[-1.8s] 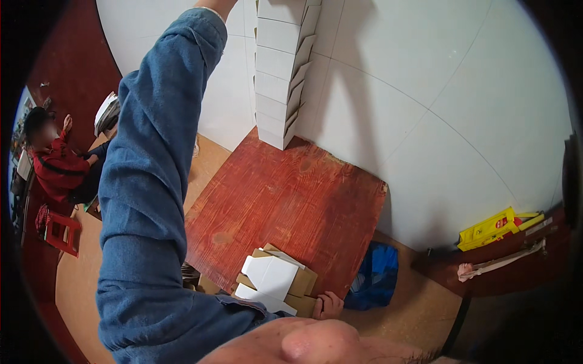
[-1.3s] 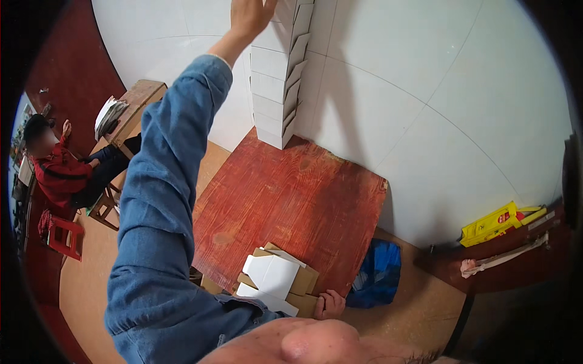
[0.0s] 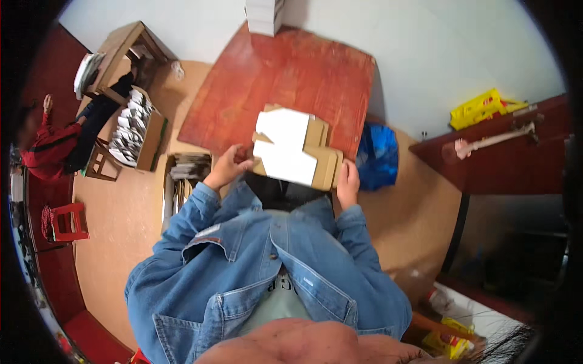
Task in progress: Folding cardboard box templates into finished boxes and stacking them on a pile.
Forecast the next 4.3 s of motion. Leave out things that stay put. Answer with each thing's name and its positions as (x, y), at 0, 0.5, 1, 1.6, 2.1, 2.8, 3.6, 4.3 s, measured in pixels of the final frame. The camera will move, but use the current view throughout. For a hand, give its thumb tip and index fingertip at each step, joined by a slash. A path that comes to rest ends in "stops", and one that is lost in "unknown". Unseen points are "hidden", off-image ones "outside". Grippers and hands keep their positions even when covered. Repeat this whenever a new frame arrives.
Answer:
white and brown cardboard box template: (291, 150) (291, 147) (299, 144) (304, 167) (297, 169) (293, 169) (292, 172) (294, 174)
left hand: (252, 162)/(245, 146) (264, 170)/(254, 154) (250, 168)/(241, 139) (279, 194)/(281, 190) (282, 195)/(285, 191) (284, 171)/(276, 150) (295, 201)/(292, 161) (295, 195)/(283, 151)
right hand: (345, 165)/(346, 161) (305, 170)/(320, 159) (327, 157)/(325, 147) (338, 173)/(328, 166) (316, 164)/(320, 152) (321, 158)/(321, 142) (315, 161)/(313, 150) (307, 169)/(315, 149)

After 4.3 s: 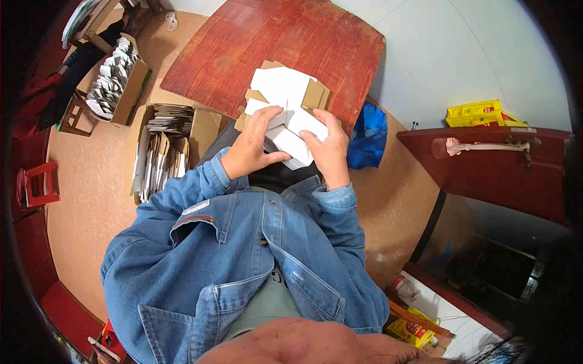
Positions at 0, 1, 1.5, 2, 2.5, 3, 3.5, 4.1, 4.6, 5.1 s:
white and brown cardboard box template: (290, 135) (285, 100) (287, 79) (285, 74) outside hidden hidden hidden hidden hidden
left hand: (287, 159)/(282, 108) (250, 89)/(255, 87) (269, 115)/(266, 94) (277, 91)/(278, 83) outside unknown
right hand: (305, 132)/(317, 111) (333, 123)/(310, 127) (292, 138)/(294, 124) (311, 140)/(310, 132) (343, 134)/(344, 128) (334, 135)/(335, 131) (336, 137)/(337, 135) (336, 138)/(337, 136) (336, 137)/(337, 135) (340, 125)/(339, 124)

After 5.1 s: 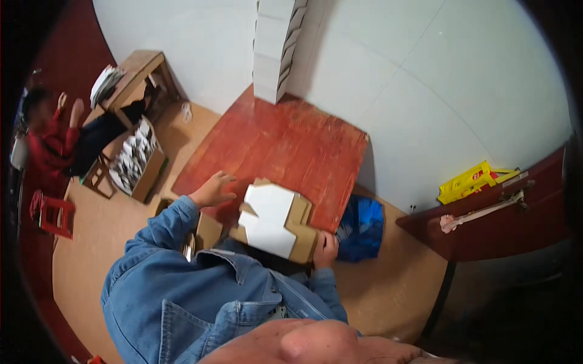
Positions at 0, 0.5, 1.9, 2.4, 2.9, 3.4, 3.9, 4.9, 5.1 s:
white and brown cardboard box template: (275, 222) (275, 222) (276, 231) (277, 233) (276, 232) (276, 232) (275, 231) (298, 254) (270, 268)
left hand: (233, 196)/(237, 179) (238, 235)/(235, 224) (253, 249)/(246, 232) (253, 249)/(248, 236) (251, 247)/(248, 237) (249, 247)/(248, 237) (249, 247)/(248, 237) (237, 264)/(234, 241) (254, 283)/(264, 264)
right hand: (323, 235)/(324, 232) (324, 244)/(325, 240) (296, 225)/(299, 227) (289, 237)/(291, 233) (288, 237)/(291, 234) (288, 237)/(291, 234) (288, 237)/(291, 234) (310, 252)/(298, 244) (286, 260)/(274, 254)

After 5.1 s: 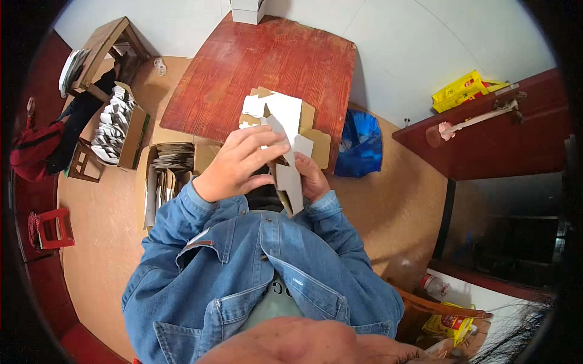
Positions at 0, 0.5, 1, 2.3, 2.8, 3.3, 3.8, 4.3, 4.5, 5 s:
white and brown cardboard box template: (286, 162) (277, 168) (269, 151) (260, 174) (257, 177) (258, 181) (262, 185) (252, 161) (257, 137) (273, 139)
left hand: (272, 179)/(284, 142) (267, 181)/(274, 173) (262, 179)/(272, 168) (255, 180)/(253, 155) (256, 206)/(247, 160) (258, 212)/(252, 173) (261, 211)/(250, 171) (228, 139)/(231, 134) (222, 129)/(233, 129) (219, 140)/(225, 134)
right hand: (299, 156)/(284, 155) (295, 157)/(281, 156) (286, 164)/(286, 146) (280, 165)/(279, 150) (280, 166)/(279, 149) (274, 177)/(272, 164) (273, 185)/(276, 163) (298, 167)/(288, 138) (290, 163)/(291, 134) (296, 137)/(302, 132)

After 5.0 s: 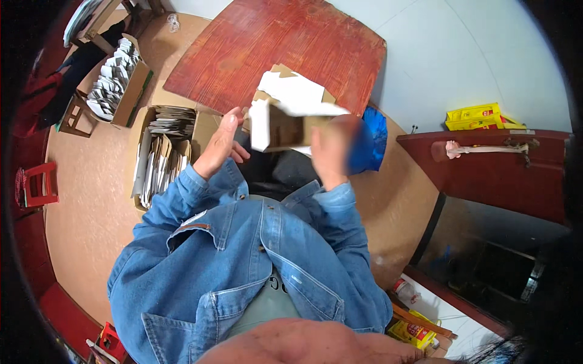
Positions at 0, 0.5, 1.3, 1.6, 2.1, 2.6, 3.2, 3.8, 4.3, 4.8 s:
white and brown cardboard box template: (291, 126) (358, 70) (350, 69) stops
white and brown cardboard box template: (294, 91) (294, 91) (299, 112) (291, 136) (273, 143) (289, 131) (274, 128) stops
left hand: (232, 116)/(237, 109) (242, 135)/(243, 128) (242, 133)/(235, 109) (270, 162)/(271, 120) (267, 165)/(272, 159) (258, 157)/(263, 154) (253, 131)/(248, 113) (260, 136)/(258, 106) (269, 162)/(268, 117) (267, 158)/(261, 111)
right hand: (316, 128)/(322, 124) (375, 89)/(378, 90) (332, 115)/(323, 119) (317, 125)/(302, 128) (309, 131)/(301, 128) (315, 131)/(319, 136) (308, 129)/(311, 119) (289, 132)/(295, 113) (294, 122)/(296, 107) (280, 133)/(286, 111)

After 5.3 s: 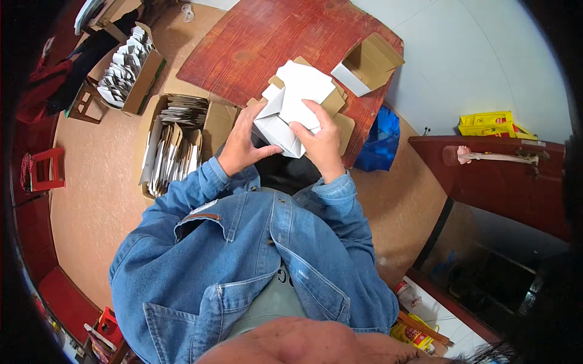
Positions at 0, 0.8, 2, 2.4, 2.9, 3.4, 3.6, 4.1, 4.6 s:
white and brown cardboard box template: (285, 121) (282, 119) (395, 82) (389, 59) (385, 61) stops
white and brown cardboard box template: (310, 86) (310, 86) (310, 86) (310, 86) (310, 86) (310, 86) (310, 86) (314, 108) (321, 115)
left hand: (280, 151)/(266, 103) (237, 84)/(254, 86) (285, 79)/(283, 74) (345, 53)/(341, 49) (341, 53)/(337, 60) (341, 54)/(336, 57) (339, 53)/(335, 50) (277, 123)/(269, 99) (254, 114)/(251, 82)
right hand: (294, 126)/(305, 104) (327, 113)/(317, 121) (380, 110)/(385, 105) (379, 81)/(383, 79) (374, 83)/(379, 85) (370, 83)/(377, 84) (371, 86)/(377, 83) (311, 134)/(322, 133) (337, 131)/(333, 124)

